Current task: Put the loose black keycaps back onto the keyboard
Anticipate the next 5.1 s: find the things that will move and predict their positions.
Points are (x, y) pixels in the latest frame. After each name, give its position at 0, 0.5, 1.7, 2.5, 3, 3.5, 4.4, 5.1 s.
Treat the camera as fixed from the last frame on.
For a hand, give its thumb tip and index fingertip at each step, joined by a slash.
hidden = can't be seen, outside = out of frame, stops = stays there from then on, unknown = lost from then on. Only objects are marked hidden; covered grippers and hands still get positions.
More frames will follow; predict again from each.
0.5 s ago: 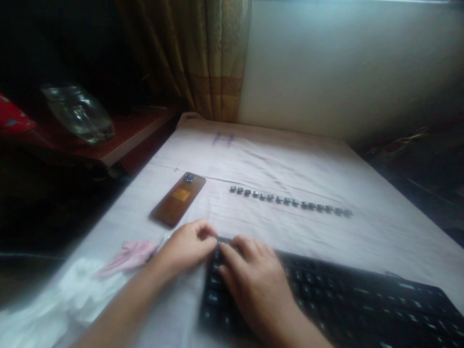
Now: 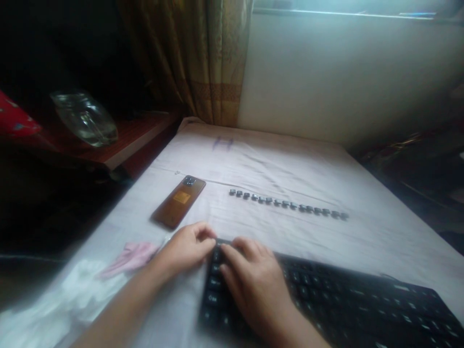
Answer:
black keycap: (232, 192) (232, 192) (240, 246) stops
left hand: (214, 243)/(213, 242) (216, 237)/(212, 242) (217, 248)/(225, 246) (228, 265)/(236, 249) stops
right hand: (228, 261)/(221, 249) (244, 212)/(238, 210) (248, 254)/(239, 249) (246, 253)/(239, 247) (250, 262)/(239, 248) (252, 261)/(239, 248) (252, 258)/(241, 247) (249, 250)/(240, 247)

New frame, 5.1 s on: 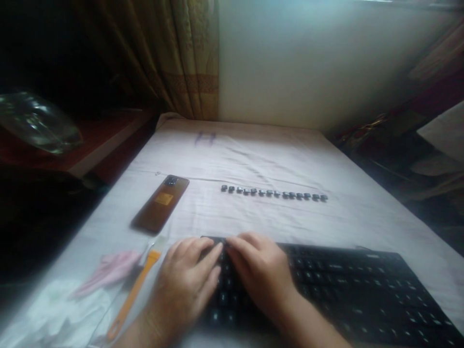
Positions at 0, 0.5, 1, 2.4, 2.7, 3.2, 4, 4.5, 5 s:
left hand: (212, 263)/(222, 246) (212, 247)/(221, 237) (218, 244)/(222, 242) (216, 244)/(220, 242) (219, 243)/(222, 243) (217, 244)/(222, 244) (214, 241)/(216, 236) stops
right hand: (234, 245)/(226, 243) (234, 246)/(226, 244) (239, 247)/(230, 245) (241, 255)/(233, 249) (233, 252)/(226, 245) (230, 252)/(225, 245) (234, 251)/(227, 247) (232, 252)/(228, 254) (234, 253)/(227, 248)

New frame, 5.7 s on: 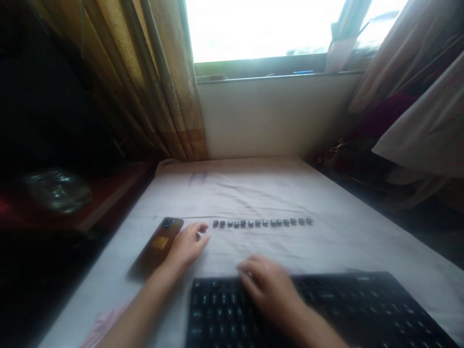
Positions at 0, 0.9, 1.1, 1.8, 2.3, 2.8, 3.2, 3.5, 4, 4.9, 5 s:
black keycap: (215, 224) (223, 277) (224, 282) stops
left hand: (210, 235)/(208, 230) (216, 275)/(221, 272) (219, 285)/(224, 282) (221, 287)/(228, 282) (221, 288)/(226, 285) (219, 285)/(226, 283) (211, 276)/(219, 275) (208, 275)/(216, 274) (207, 276)/(215, 276) (211, 301)/(224, 286) (210, 301)/(224, 285)
right hand: (243, 271)/(236, 276) (244, 272)/(236, 273) (244, 273)/(235, 272) (232, 283)/(228, 282) stops

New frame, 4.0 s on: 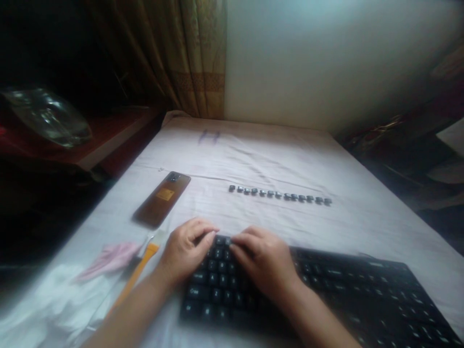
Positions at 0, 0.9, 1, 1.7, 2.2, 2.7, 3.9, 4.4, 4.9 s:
black keycap: (232, 189) (232, 189) (232, 189) (232, 189) (232, 189) (232, 189) (231, 184) (242, 241) (239, 243)
left hand: (211, 232)/(219, 233) (213, 254)/(228, 243) (212, 254)/(227, 243) (213, 253)/(228, 242) (212, 254)/(226, 244) (210, 250)/(223, 240) (209, 242)/(218, 237) (216, 258)/(229, 251) (225, 268)/(237, 247)
right hand: (235, 244)/(231, 244) (234, 242)/(231, 243) (235, 242)/(231, 243) (246, 249)/(230, 242) (246, 251)/(230, 246) (255, 242)/(238, 241) (235, 187)/(232, 189) (248, 245)/(242, 246) (245, 244)/(239, 245)

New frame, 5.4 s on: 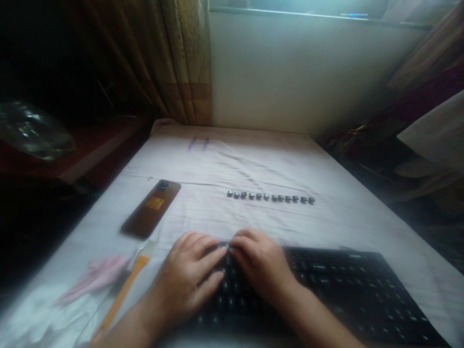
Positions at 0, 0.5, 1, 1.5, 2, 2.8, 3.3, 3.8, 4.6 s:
black keycap: (230, 193) (230, 193) (230, 193) (230, 193) (230, 193) (230, 193) (230, 193) (235, 209) (248, 248)
left hand: (217, 270)/(227, 251) (217, 270)/(229, 251) (217, 272)/(229, 250) (219, 270)/(230, 250) (219, 271)/(229, 252) (217, 269)/(229, 254) (222, 214)/(221, 211) unknown
right hand: (233, 246)/(228, 246) (233, 246)/(228, 248) (245, 253)/(231, 248) (247, 251)/(231, 248) (246, 253)/(231, 251) (256, 247)/(238, 247) (272, 228)/(259, 228) (266, 233)/(256, 231) (251, 248)/(247, 248)

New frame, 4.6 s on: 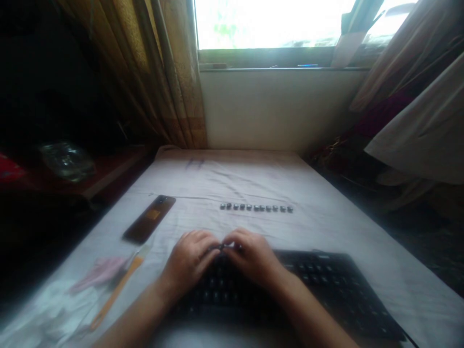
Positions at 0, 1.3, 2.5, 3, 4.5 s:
left hand: (215, 248)/(219, 247) (206, 273)/(214, 259) (205, 272)/(214, 259) (210, 272)/(216, 253) (208, 270)/(216, 254)

